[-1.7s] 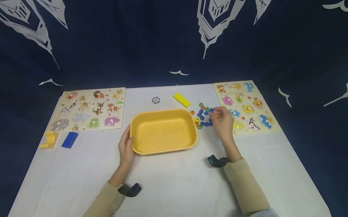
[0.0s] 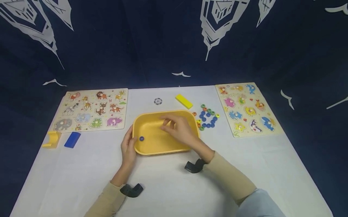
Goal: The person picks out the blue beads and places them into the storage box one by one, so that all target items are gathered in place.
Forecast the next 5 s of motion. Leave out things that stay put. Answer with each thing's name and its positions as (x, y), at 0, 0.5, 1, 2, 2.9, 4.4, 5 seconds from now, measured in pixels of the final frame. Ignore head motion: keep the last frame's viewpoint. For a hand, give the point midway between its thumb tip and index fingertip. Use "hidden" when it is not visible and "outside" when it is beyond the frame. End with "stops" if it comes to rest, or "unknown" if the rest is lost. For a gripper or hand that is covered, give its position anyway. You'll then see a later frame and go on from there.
blue bead: (213, 125) (213, 125) (213, 126) (159, 126) (145, 136) stops
right hand: (165, 123) (221, 116) (218, 124) (164, 127) (152, 135) (212, 124) (211, 118)

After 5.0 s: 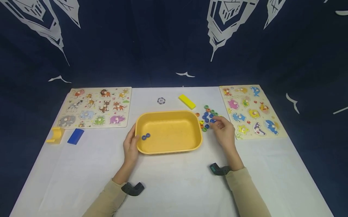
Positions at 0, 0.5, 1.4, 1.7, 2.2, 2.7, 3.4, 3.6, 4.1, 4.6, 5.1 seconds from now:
blue bead: (213, 121) (165, 118) (149, 133) stops
blue bead: (207, 126) (207, 126) (207, 126) (207, 126) (207, 126) (207, 126) (207, 126) (208, 121) (165, 123) (149, 136) (149, 138)
right hand: (214, 120) (168, 119) (155, 131) (159, 124) (207, 116) (214, 122) (212, 125) (212, 120) (169, 123) (154, 136) (156, 136)

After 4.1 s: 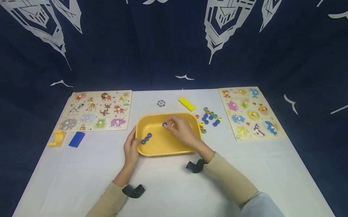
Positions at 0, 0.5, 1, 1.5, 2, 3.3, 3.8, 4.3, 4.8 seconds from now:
blue bead: (165, 124) (149, 138) stops
blue bead: (215, 124) (215, 124) (215, 124) (215, 124) (215, 124) (213, 125) (196, 119) (158, 129) (153, 134)
right hand: (169, 124) (154, 138) (156, 138) (198, 116) (222, 120) (218, 125) (200, 120) (163, 129) (158, 134)

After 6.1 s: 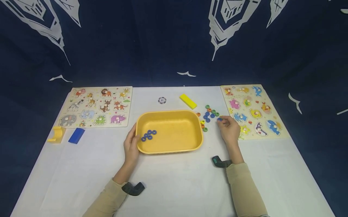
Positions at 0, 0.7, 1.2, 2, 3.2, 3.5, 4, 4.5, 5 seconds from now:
blue bead: (220, 119) (218, 119) (167, 125) (153, 136) stops
blue bead: (208, 120) (208, 120) (208, 120) (208, 120) (208, 120) (208, 120) (207, 113) (164, 127) (158, 133)
right hand: (223, 119) (221, 118) (172, 126) (160, 133) (214, 117) (212, 120) (210, 113) (169, 127) (162, 133)

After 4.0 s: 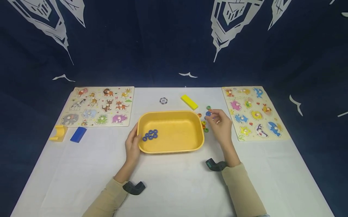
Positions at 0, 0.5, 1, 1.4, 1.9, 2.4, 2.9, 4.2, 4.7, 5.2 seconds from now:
blue bead: (208, 113) (166, 127) (159, 133) stops
blue bead: (206, 118) (206, 118) (206, 118) (206, 118) (206, 118) (206, 117) (209, 115) (161, 135) stops
right hand: (211, 114) (170, 127) (163, 134) (173, 123) (212, 112) (210, 116) (212, 114) (165, 134) (186, 117) (220, 109)

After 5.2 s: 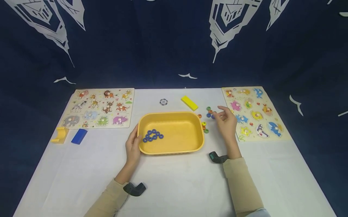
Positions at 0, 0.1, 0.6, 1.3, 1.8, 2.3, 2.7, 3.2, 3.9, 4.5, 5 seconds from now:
blue bead: (213, 117) (213, 117) (214, 116) (212, 110) (177, 118) (162, 129) (161, 133) stops
blue bead: (208, 115) (208, 115) (208, 115) (208, 115) (208, 115) (208, 115) (208, 115) (208, 115) (208, 115) (210, 115) (194, 115)
right hand: (219, 110) (219, 111) (218, 116) (215, 110) (180, 118) (165, 130) (167, 129) (200, 113) (213, 114) (212, 114) (198, 115)

